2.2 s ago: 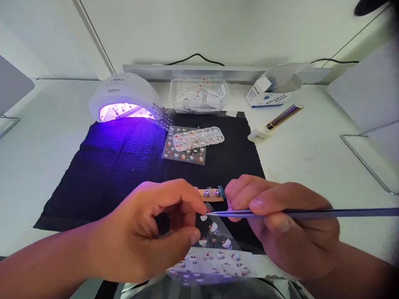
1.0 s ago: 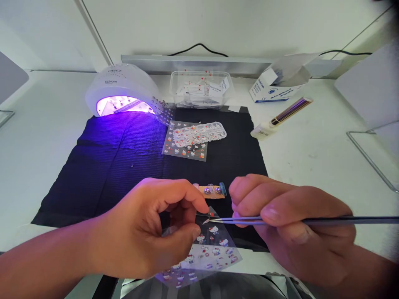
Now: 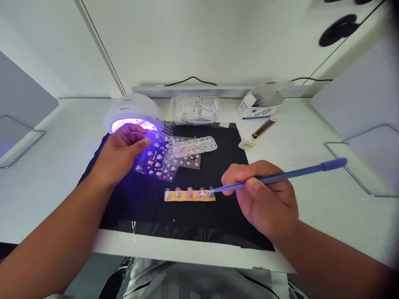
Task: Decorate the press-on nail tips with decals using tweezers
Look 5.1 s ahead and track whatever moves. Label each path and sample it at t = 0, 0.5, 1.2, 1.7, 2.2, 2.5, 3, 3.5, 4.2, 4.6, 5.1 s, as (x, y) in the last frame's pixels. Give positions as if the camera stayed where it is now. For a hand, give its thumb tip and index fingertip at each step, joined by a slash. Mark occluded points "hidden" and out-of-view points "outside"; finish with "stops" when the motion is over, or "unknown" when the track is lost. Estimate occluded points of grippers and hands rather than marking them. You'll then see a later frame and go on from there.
blue tweezers: (277, 177) (363, 168) (256, 167) (256, 166) (255, 165) (255, 165) (255, 166) (255, 166) (255, 166) (255, 163) (262, 160)
left hand: (150, 141)/(146, 135) (198, 186)/(198, 170) (209, 199)/(212, 188) (213, 194)/(213, 193) (213, 193)/(214, 195) (213, 193)/(214, 195) (212, 194)/(216, 191) (216, 194)/(216, 201) (215, 192)/(219, 198) stops
right hand: (248, 178)/(237, 180) (300, 169)/(292, 168) (236, 171)/(236, 174) (234, 172)/(233, 175) (233, 171)/(233, 174) (233, 171)/(233, 176) (232, 171)/(232, 174) (231, 172)/(231, 175) (231, 171)/(232, 176) (234, 166)/(237, 173) (251, 155)/(253, 166)

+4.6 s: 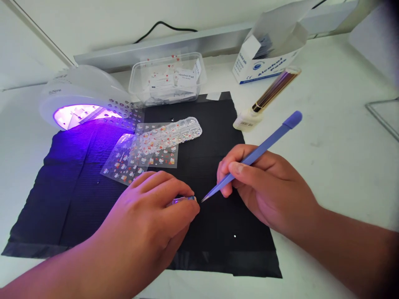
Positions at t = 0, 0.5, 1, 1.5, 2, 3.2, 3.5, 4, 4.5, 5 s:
blue tweezers: (251, 159) (264, 155) (343, 134) (260, 165) (230, 165) (252, 194) (249, 199) (244, 200) (253, 214) (267, 228)
clear Hello Kitty decal sheet: (125, 159) (125, 159) (125, 159) (125, 159) (120, 168) (132, 167) (124, 164) (86, 159) (82, 164) (82, 164)
clear decal sheet with small cartoon figures: (127, 113) (127, 113) (127, 113) (127, 113) (127, 113) (127, 113) (127, 113) (127, 113) (121, 120) (115, 126)
left hand: (188, 207)/(203, 212) (191, 207)/(198, 215) (186, 209)/(194, 201) (126, 149)/(122, 145) (120, 154)/(124, 143) (136, 168)/(126, 128) (124, 155)/(124, 124) (88, 150)/(97, 129) (104, 129)/(101, 123) (89, 115)/(92, 110)
right hand: (219, 164)/(223, 176) (243, 147)/(248, 166) (251, 131)/(246, 137) (235, 150)/(225, 153) (233, 151)/(213, 155) (222, 175)/(199, 173) (218, 175)/(195, 176) (216, 180)/(194, 179) (220, 184)/(195, 186) (227, 193)/(199, 201)

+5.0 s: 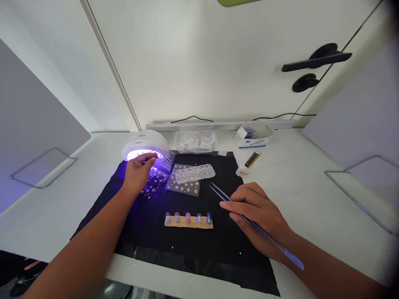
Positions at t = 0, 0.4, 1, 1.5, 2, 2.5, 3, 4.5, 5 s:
blue tweezers: (252, 223) (264, 223) (273, 210) (285, 220) (267, 220) (272, 221) (287, 213) (258, 226) (256, 224)
clear decal sheet with small cartoon figures: (163, 162) (185, 171) (218, 211) (218, 216) (216, 216) (220, 218) (192, 185) (214, 217) (215, 218)
left hand: (155, 155)/(155, 152) (178, 179)/(171, 172) (199, 228)/(203, 215) (213, 212)/(211, 192) (206, 216)/(211, 200) (208, 219)/(217, 212) (182, 187)/(182, 173) (201, 219)/(211, 216) (202, 220)/(212, 217)
right hand: (233, 207)/(219, 206) (255, 228)/(237, 222) (268, 210)/(245, 205) (279, 219)/(252, 216) (263, 226)/(242, 217) (266, 224)/(246, 217) (284, 209)/(266, 201) (254, 231)/(241, 231) (250, 229)/(237, 229)

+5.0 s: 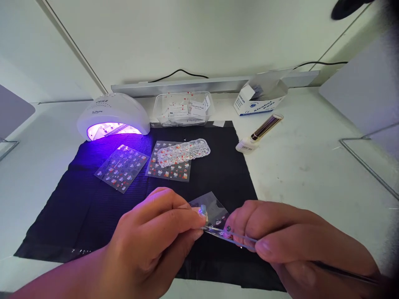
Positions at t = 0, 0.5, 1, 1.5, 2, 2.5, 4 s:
blue tweezers: (299, 257) (297, 255) (301, 254) (296, 248) (296, 247) (299, 247) (297, 229)
clear decal sheet with small cartoon figures: (211, 217) (211, 218) (211, 218) (212, 224) (211, 224) (208, 230) (176, 163)
left hand: (192, 225)/(207, 223) (192, 226)/(207, 226) (192, 225)/(210, 228) (193, 226)/(207, 226) (195, 229)/(210, 231) (194, 228)/(209, 229) (205, 220)/(206, 208)
right hand: (283, 262)/(260, 266) (282, 256)/(259, 261) (283, 257)/(263, 260) (289, 262)/(269, 260) (286, 253)/(261, 247) (277, 244)/(261, 243) (256, 216)/(246, 213)

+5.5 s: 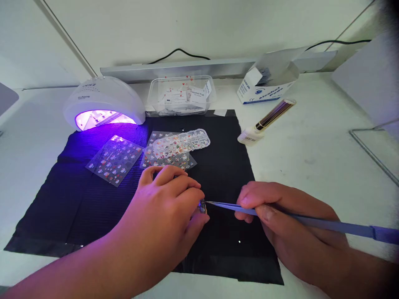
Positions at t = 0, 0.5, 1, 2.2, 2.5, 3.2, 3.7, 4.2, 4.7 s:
blue tweezers: (302, 220) (303, 219) (300, 218) (321, 201) (326, 191) (314, 196) (319, 194) (328, 186) (322, 181)
left hand: (203, 207)/(205, 203) (204, 207)/(206, 203) (202, 206)/(204, 203) (205, 210)/(206, 216) (203, 210)/(207, 216) (203, 209)/(204, 214) (203, 207)/(206, 213) (199, 212)/(199, 204) (153, 152)/(147, 145)
right hand: (254, 204)/(244, 206) (249, 203)/(240, 205) (248, 203)/(239, 205) (266, 191)/(265, 196) (269, 181)/(269, 186) (262, 184)/(263, 191) (263, 182)/(266, 189) (271, 172)/(275, 181) (270, 164)/(270, 173)

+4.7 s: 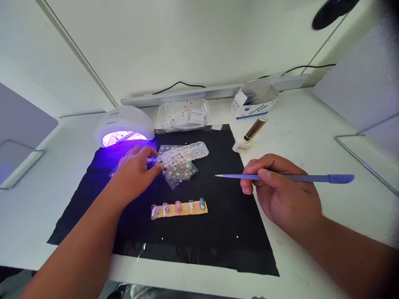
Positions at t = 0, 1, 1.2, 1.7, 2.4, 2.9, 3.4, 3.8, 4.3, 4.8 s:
blue tweezers: (284, 177) (262, 167) (262, 170) (273, 171) (296, 244) (296, 251) (273, 264) (269, 240) (261, 240) (260, 242)
clear decal sheet with small cartoon figures: (177, 169) (175, 169) (176, 170) (172, 163) (198, 216) (197, 213) (195, 227) (203, 221) stops
left hand: (162, 162)/(157, 157) (166, 169)/(160, 155) (167, 168)/(160, 157) (164, 160)/(157, 165) (184, 204)/(180, 174) (189, 208)/(194, 199) (193, 218)/(197, 211) (194, 219)/(203, 208) (193, 218)/(206, 215) (193, 218)/(203, 219)
right hand: (249, 167)/(250, 173) (243, 161)/(240, 166) (241, 163)/(238, 167) (255, 160)/(249, 166) (278, 247)/(249, 243) (270, 251)/(239, 246) (255, 275)/(228, 260) (265, 246)/(239, 237) (258, 242)/(235, 237) (253, 240)/(229, 239)

